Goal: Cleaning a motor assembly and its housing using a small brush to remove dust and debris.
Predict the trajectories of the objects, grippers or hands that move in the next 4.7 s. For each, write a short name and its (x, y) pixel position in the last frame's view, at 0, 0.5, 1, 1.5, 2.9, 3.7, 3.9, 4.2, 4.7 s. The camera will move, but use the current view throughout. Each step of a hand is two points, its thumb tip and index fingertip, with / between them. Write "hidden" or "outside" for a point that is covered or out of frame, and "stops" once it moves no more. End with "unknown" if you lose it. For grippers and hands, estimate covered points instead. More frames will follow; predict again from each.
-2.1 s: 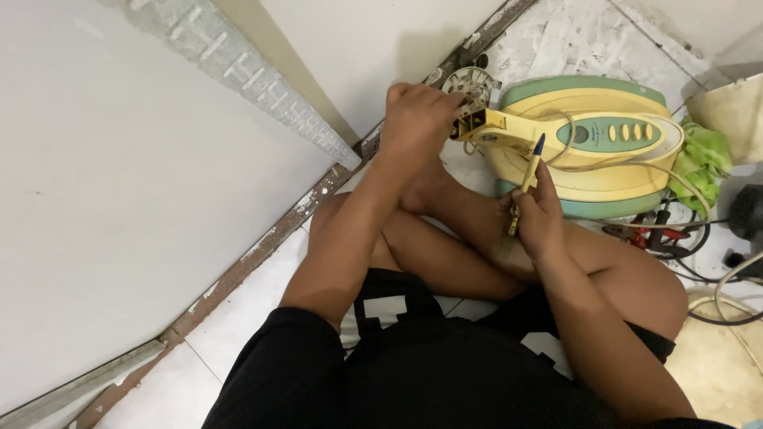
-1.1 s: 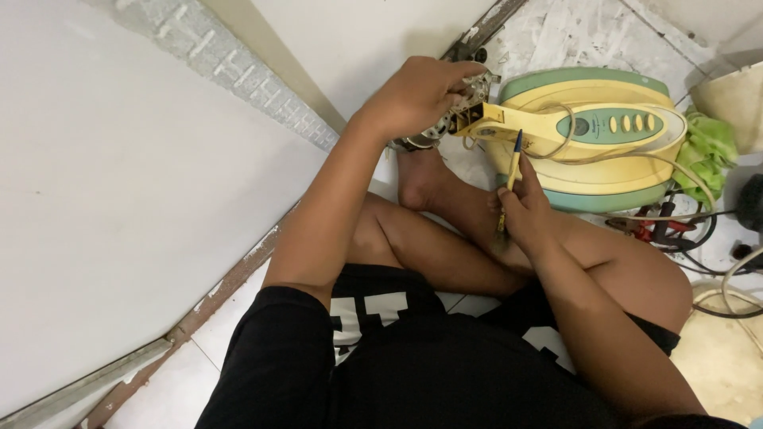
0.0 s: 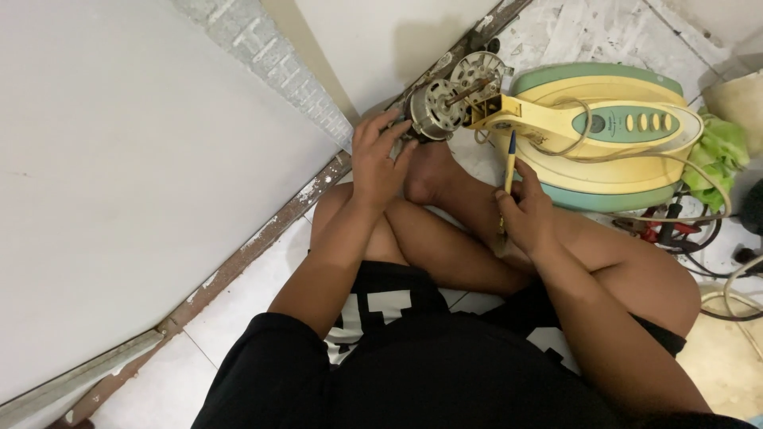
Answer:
yellow paintbrush with blue tip: (507, 191) (497, 195) (477, 191) (481, 191) (485, 194) (419, 173) (420, 171) stops
left hand: (415, 138)/(411, 119) (415, 137)/(411, 119) (421, 139)/(418, 121) (428, 135)/(420, 121) (407, 141)/(404, 131) (406, 143)/(405, 133) (404, 143)/(402, 135) (403, 141)/(393, 125) (401, 142)/(401, 133)
right hand: (502, 192)/(517, 160) (488, 197)/(497, 167) (469, 200)/(472, 167) (473, 197)/(479, 171) (480, 200)/(484, 173) (418, 181)/(415, 156) (416, 181)/(414, 155) stops

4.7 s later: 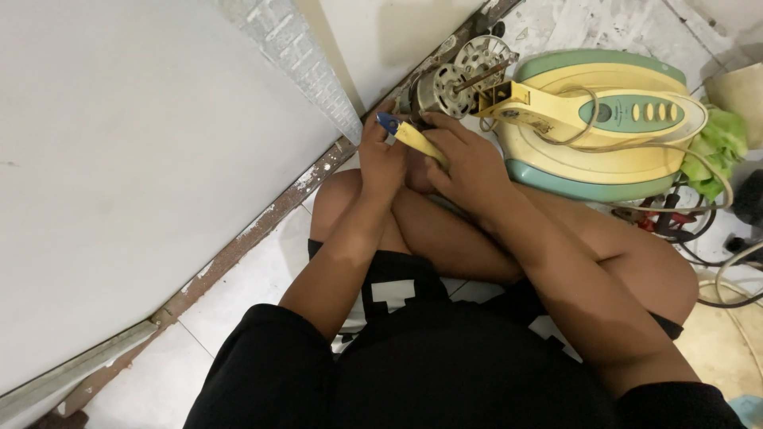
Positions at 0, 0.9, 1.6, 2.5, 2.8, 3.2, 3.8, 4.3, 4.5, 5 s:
yellow paintbrush with blue tip: (430, 150) (429, 157) (530, 152) (523, 143) (524, 141) (522, 141) (531, 143) (542, 101) stops
metal fan motor assembly: (438, 95) (441, 95) (444, 94) (450, 90) (447, 92) (472, 83) (492, 73) (491, 71) (490, 77) (483, 95)
left hand: (408, 126)/(408, 117) (413, 120)/(411, 117) (413, 123)/(410, 105) (423, 65)/(432, 63) (424, 61)/(428, 74) (449, 75)/(441, 52) (502, 74)/(510, 33) (495, 83)/(499, 38) (496, 88)/(502, 38) outside
right hand: (426, 161)/(425, 138) (434, 169)/(430, 142) (523, 162)/(532, 139) (524, 156)/(526, 137) (524, 155)/(526, 137) (526, 151)/(523, 134) (522, 160)/(538, 123) (545, 124)/(547, 87) (555, 121)/(547, 88) (549, 128)/(545, 91)

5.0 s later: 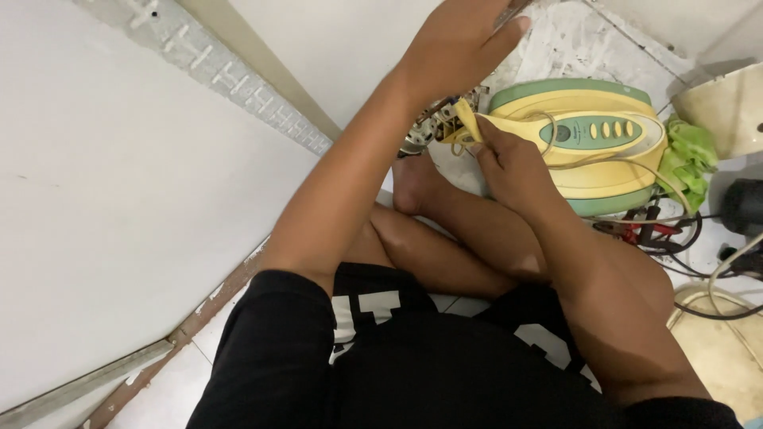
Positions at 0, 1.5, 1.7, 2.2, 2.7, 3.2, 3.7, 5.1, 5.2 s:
yellow paintbrush with blue tip: (475, 129) (470, 146) (485, 145) (482, 140) (480, 146) (487, 147) (473, 151) (592, 116) (617, 108)
left hand: (519, 27)/outside (447, 113)/(445, 100) (447, 113)/(444, 100) (446, 120)/(444, 90) (446, 114)/(446, 105) (448, 117)/(443, 109) (449, 118)/(445, 104) (395, 150)/(381, 128) (397, 151)/(383, 128)
right hand: (483, 152)/(478, 119) (468, 157)/(476, 129) (476, 164)/(485, 133) (489, 151)/(479, 129) (488, 147)/(482, 135) (493, 145)/(484, 142) (481, 153)/(474, 142) (607, 108)/(608, 124) (622, 104)/(623, 122)

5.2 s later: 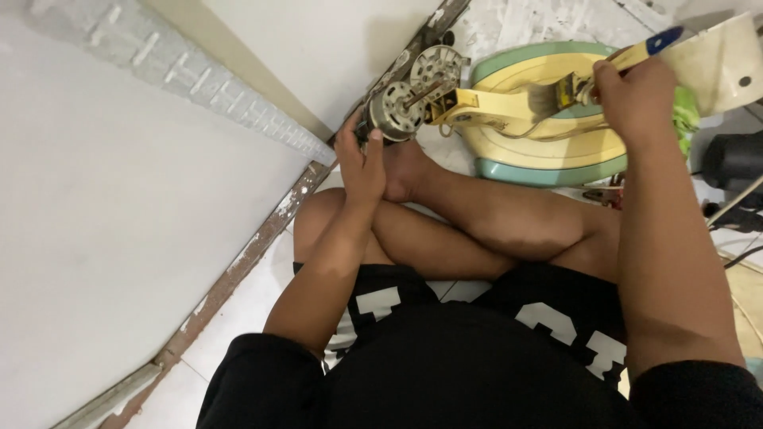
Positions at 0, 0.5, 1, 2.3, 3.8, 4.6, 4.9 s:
yellow paintbrush with blue tip: (600, 73) (688, 71) (692, 74) (609, 94) (481, 103) (473, 88) (466, 72)
right hand: (605, 68)/(607, 87) (698, 62)/(698, 87) (709, 66)/(705, 74) (620, 85)/(619, 86) (490, 92)/(482, 94) (481, 78)/(476, 73) (481, 63)/(471, 56)

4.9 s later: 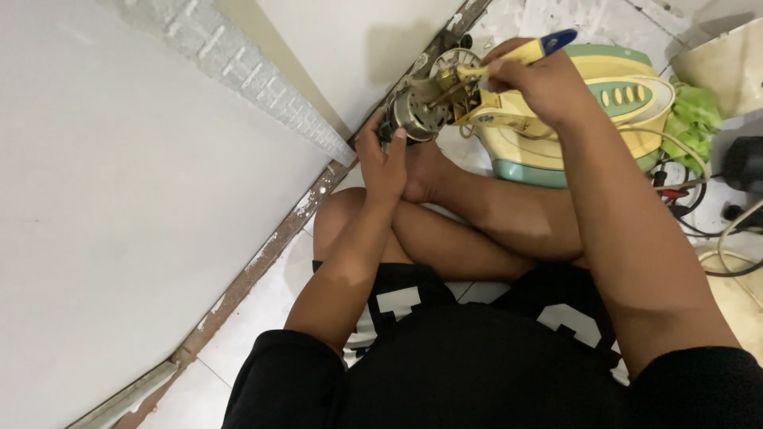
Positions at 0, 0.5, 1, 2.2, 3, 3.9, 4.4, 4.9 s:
yellow paintbrush with blue tip: (491, 70) (503, 50) (495, 55) (470, 85) (487, 74) (487, 124) (517, 130) (516, 134)
left hand: (401, 132)/(381, 112) (401, 132)/(382, 112) (401, 132)/(380, 112) (401, 133)/(383, 113) (402, 133)/(383, 113) (398, 127)/(378, 110) (387, 123)/(375, 108) (367, 125)/(367, 119)
right hand: (507, 62)/(497, 55) (537, 32)/(512, 36) (530, 35)/(521, 35) (503, 69)/(495, 66) (518, 71)/(513, 68) (497, 141)/(497, 116) (548, 146)/(542, 125) (551, 163)/(544, 138)

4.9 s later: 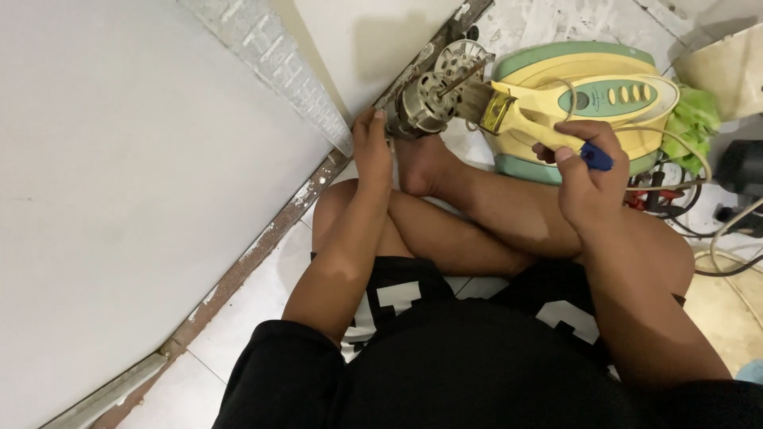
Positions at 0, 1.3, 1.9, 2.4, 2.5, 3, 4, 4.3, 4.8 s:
yellow paintbrush with blue tip: (531, 126) (508, 151) (490, 162) (503, 152) (537, 160) (483, 164) (500, 160) (538, 162) (528, 166)
metal fan motor assembly: (423, 105) (424, 115) (429, 126) stops
left hand: (376, 114)/(375, 108) (392, 129)/(375, 128) (381, 172)/(380, 151) (392, 171)/(389, 150) (394, 170)/(391, 149) (399, 163)/(393, 145) (378, 157)/(387, 140) (377, 163)/(390, 144) (379, 156)/(390, 142)
right hand: (564, 157)/(559, 131) (529, 176)/(528, 153) (509, 183)/(508, 166) (532, 182)/(525, 162) (547, 176)/(542, 155) (502, 192)/(499, 171) (526, 179)/(522, 160) (547, 179)/(547, 158) (539, 176)/(537, 161)

